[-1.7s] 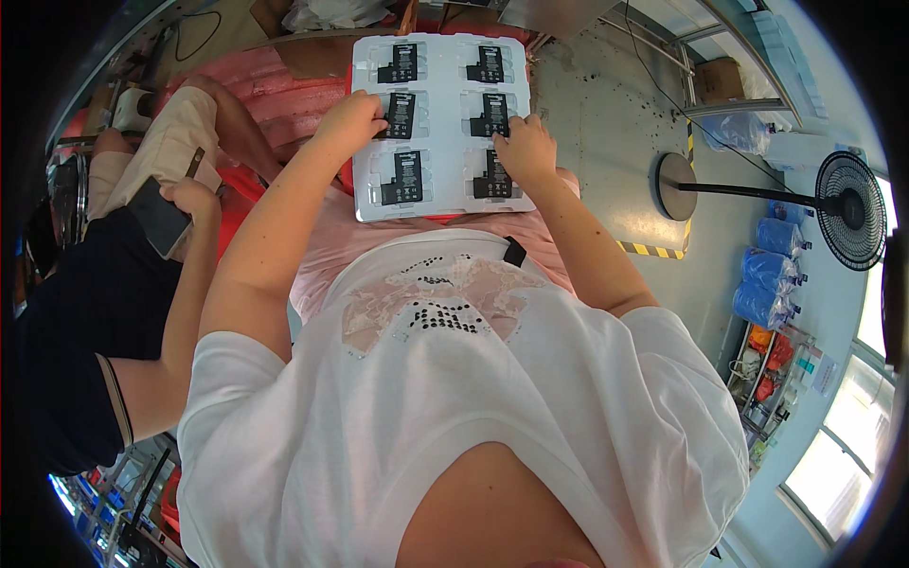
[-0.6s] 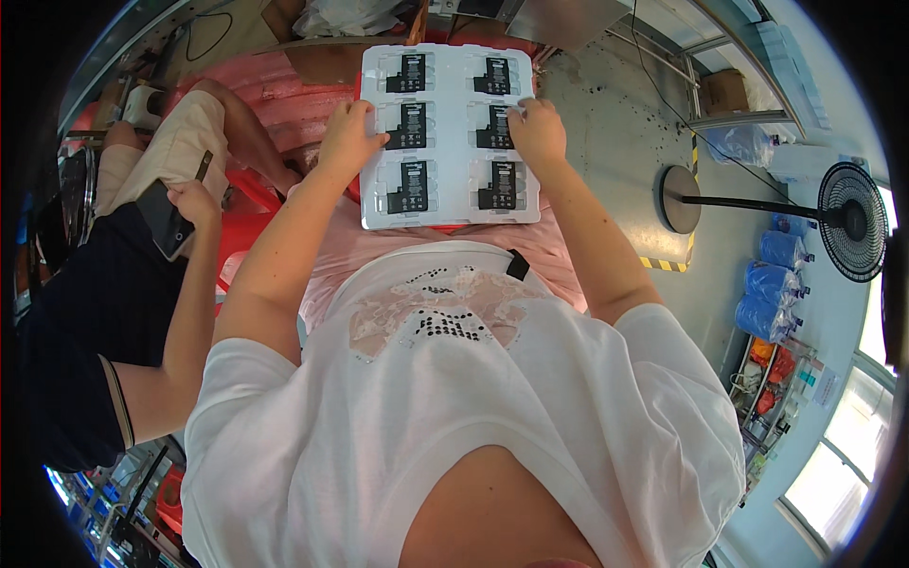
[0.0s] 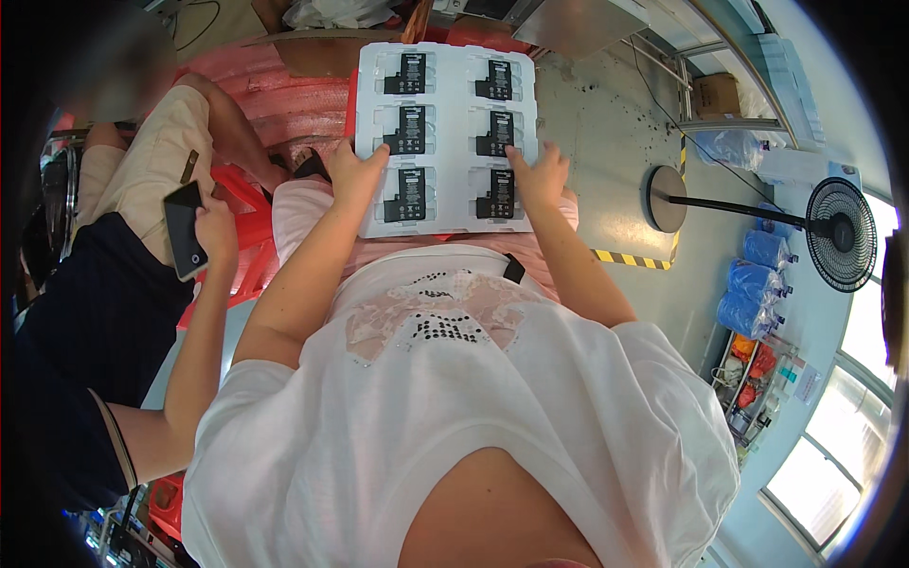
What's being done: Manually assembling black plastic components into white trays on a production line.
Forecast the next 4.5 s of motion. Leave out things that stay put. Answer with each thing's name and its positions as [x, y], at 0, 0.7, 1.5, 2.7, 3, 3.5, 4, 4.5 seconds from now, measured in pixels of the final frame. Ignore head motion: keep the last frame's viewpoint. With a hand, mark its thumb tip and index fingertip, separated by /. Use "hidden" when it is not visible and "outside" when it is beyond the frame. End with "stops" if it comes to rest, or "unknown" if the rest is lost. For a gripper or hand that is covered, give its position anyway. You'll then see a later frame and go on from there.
stack of white trays with six black components: [446, 138] [444, 131] [436, 146] [479, 140] [500, 36] outside outside outside
left hand: [386, 148]/[360, 138] [368, 159]/[356, 179] [356, 164]/[360, 191] [396, 127]/[380, 155] [410, 35]/[402, 69] outside outside outside
right hand: [515, 147]/[545, 148] [542, 116]/[501, 117] [541, 118]/[507, 118] [581, 163]/[557, 179] [592, 55]/[582, 77] outside outside outside

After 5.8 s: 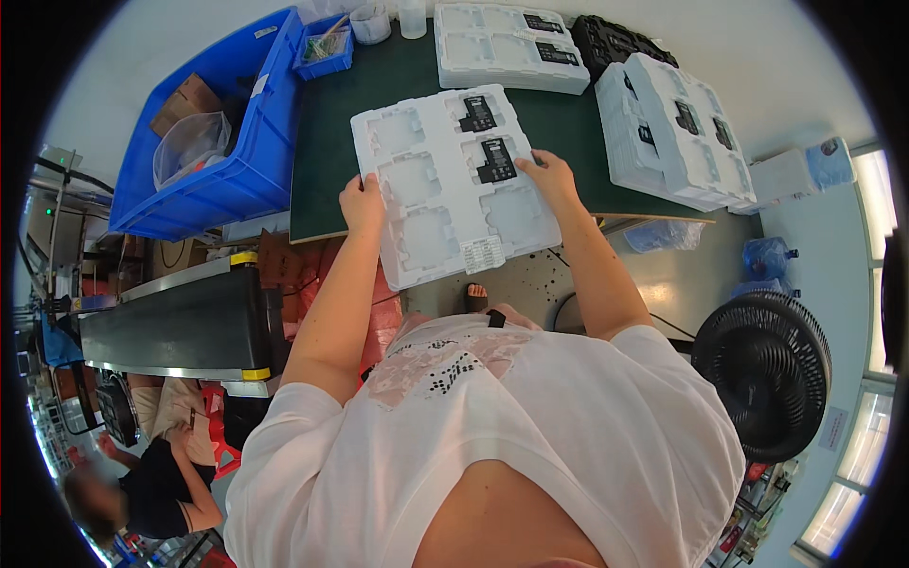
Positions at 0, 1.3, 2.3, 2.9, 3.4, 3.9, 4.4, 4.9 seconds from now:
white tray with two black components: [454, 182] [448, 174] [443, 184] [460, 158] [473, 198] [409, 175] [448, 178] [445, 184]
left hand: [369, 174]/[366, 176] [368, 172]/[363, 179] [369, 223]/[382, 250] [342, 158]/[379, 148] [367, 179]/[392, 169] [420, 228]/[416, 209] [416, 250]/[422, 250] [385, 254]/[387, 249]
right hand: [516, 162]/[532, 154] [516, 156]/[523, 166] [536, 190]/[536, 211] [574, 121]/[577, 119] [566, 91]/[552, 69] [568, 110]/[585, 96] [521, 181]/[547, 174] [517, 188]/[543, 180]

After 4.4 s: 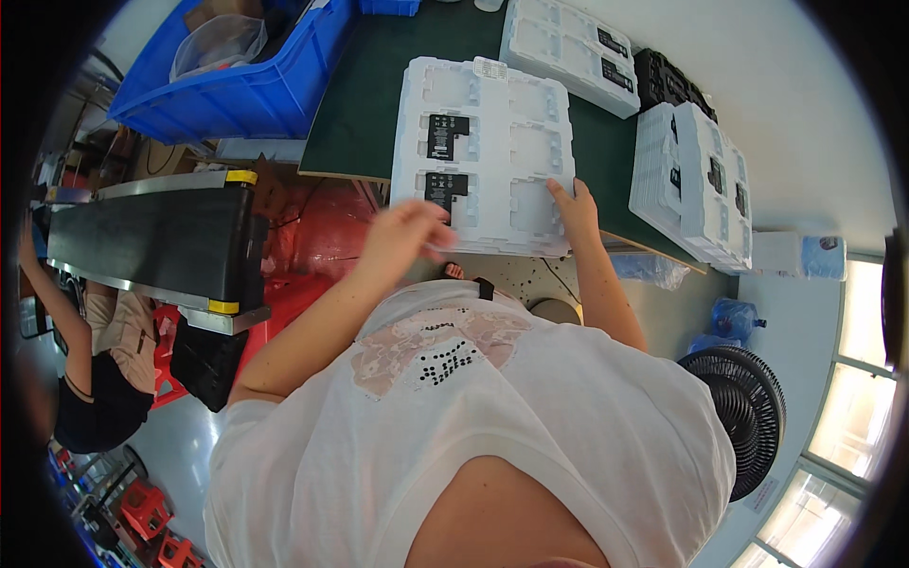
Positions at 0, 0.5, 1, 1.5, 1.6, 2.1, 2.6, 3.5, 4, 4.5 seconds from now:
stack of white trays with six black components: [480, 247] [477, 249] [474, 251] [500, 245] [508, 238] [541, 218] [590, 97] [619, 60] hidden hidden
white tray with two black components: [483, 153] [481, 158] [479, 161] [498, 162] [501, 160] [540, 118] [590, 42] [599, 52] stops
left hand: [435, 215]/[437, 217] [398, 210]/[398, 206] [393, 197]/[398, 199] [406, 177]/[414, 182] [405, 173]/[413, 177] [432, 143]/[427, 147] [527, 34]/[518, 49] [452, 241]/[434, 240] [399, 465]/[402, 470] [315, 444]/[317, 445]
right hand: [549, 180]/[571, 181] [543, 185]/[566, 186] [543, 193]/[559, 202] [573, 190]/[554, 194] [578, 188]/[560, 192] [620, 186]/[605, 182] [649, 103]/[636, 106] [523, 60]/[528, 56] [338, 378]/[325, 363] [294, 387]/[295, 373]

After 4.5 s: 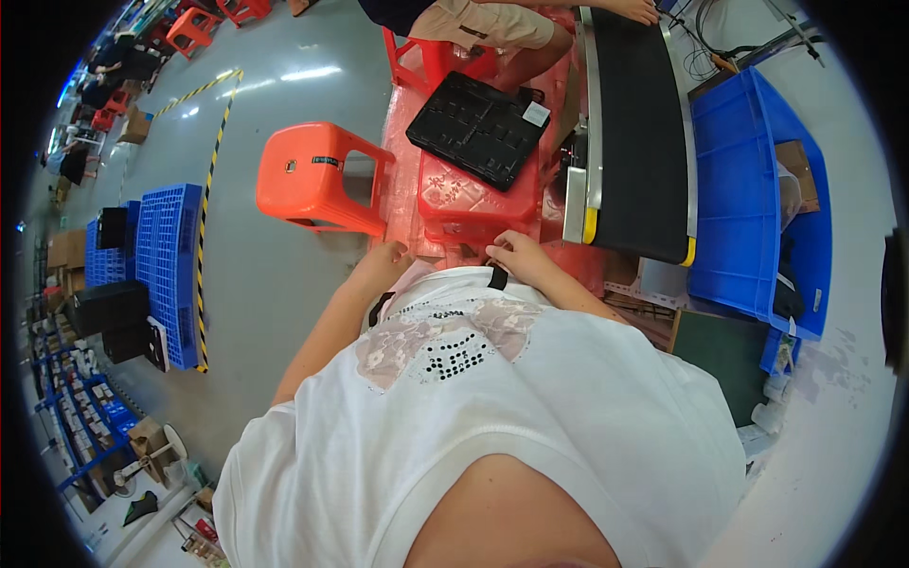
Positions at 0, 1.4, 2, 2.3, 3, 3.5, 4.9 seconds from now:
black plastic tray with white label: [477, 129] [466, 167] [443, 265] [458, 353] [432, 385] [382, 452] outside
stack of black plastic trays: [477, 136] [460, 165] [437, 263] [451, 351] [429, 374] [380, 441] [568, 567]
left hand: [409, 261]/[399, 256] [411, 153]/[415, 147] [393, 236]/[394, 227] [416, 307]/[410, 289] [459, 322]/[456, 308] [411, 401]/[416, 384] [379, 429]/[391, 421]
right hand: [484, 252]/[491, 247] [437, 196]/[436, 242] [419, 291]/[430, 309] [421, 373]/[423, 376] [403, 375]/[396, 364] [355, 418]/[359, 404] outside

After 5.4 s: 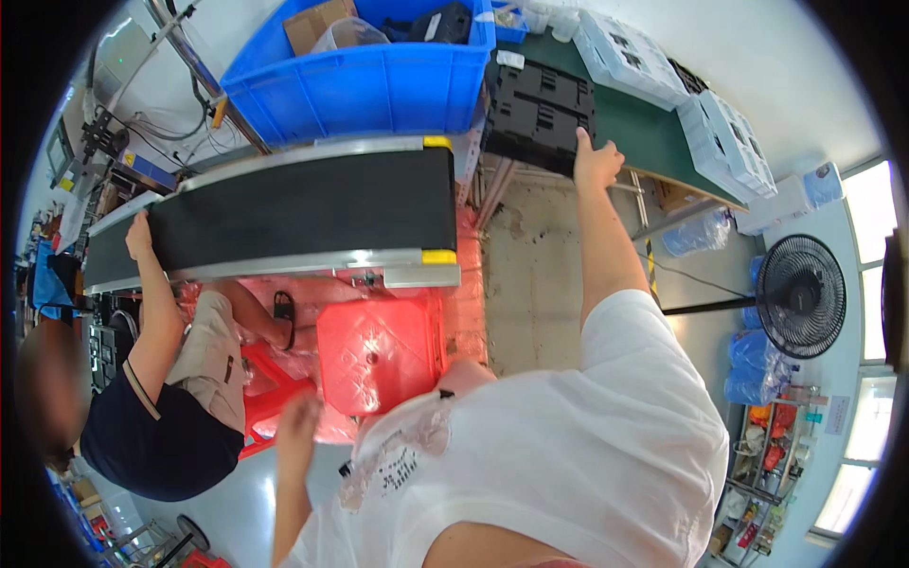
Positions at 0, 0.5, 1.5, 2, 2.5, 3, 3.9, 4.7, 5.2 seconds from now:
black plastic tray with white label: [540, 106] [558, 111] [558, 111] [558, 111] [558, 111] [577, 118] [588, 64] [365, 380] [397, 353]
stack of black plastic trays: [537, 124] [561, 124] stops
left hand: [317, 411]/[314, 402] [122, 457]/[101, 434] [241, 140]/[242, 134] [316, 62]/[316, 42] [216, 366]/[164, 309] [360, 364]/[345, 339] unknown
right hand: [574, 139]/[604, 149] [514, 383]/[520, 364] [345, 415]/[346, 418] [369, 371]/[368, 374] [411, 414]/[410, 415] [595, 192]/[601, 174] [597, 94]/[591, 76] [412, 425]/[394, 421] [431, 419]/[407, 402]

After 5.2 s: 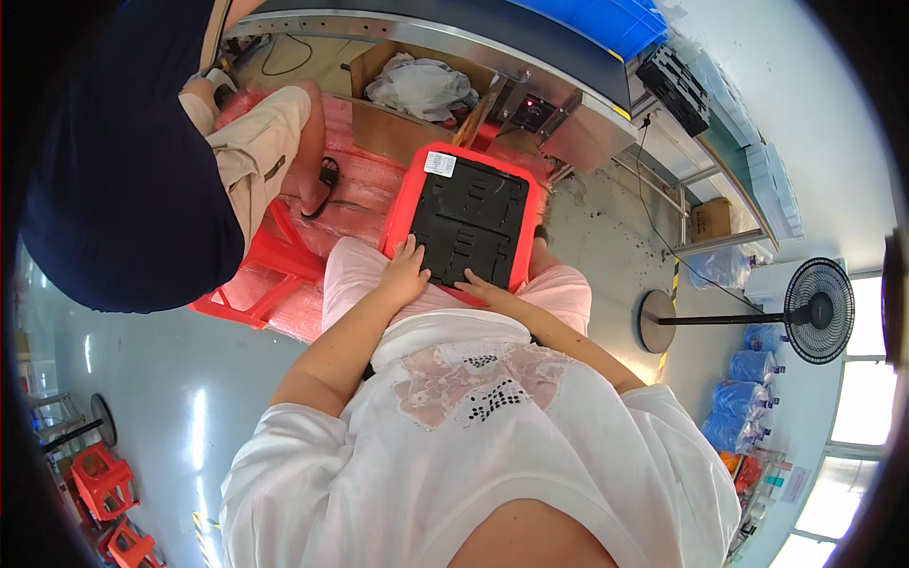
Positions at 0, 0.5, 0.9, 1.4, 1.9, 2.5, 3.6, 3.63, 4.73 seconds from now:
black plastic tray with white label: [466, 223] [464, 221] [461, 216] [465, 213] [435, 215] [459, 212] stops
left hand: [425, 273]/[420, 244] [420, 288]/[422, 248] [389, 244]/[392, 209] [423, 264]/[415, 236] [424, 268]/[402, 232] [411, 274]/[409, 249] [345, 204]/[330, 208] stops
right hand: [473, 312]/[454, 282] [474, 308]/[461, 283] [491, 294]/[485, 270] [487, 272]/[491, 239] [472, 284]/[466, 255] [433, 281]/[430, 256] [672, 93]/[660, 97] [671, 93]/[658, 99] [664, 93]/[667, 82]

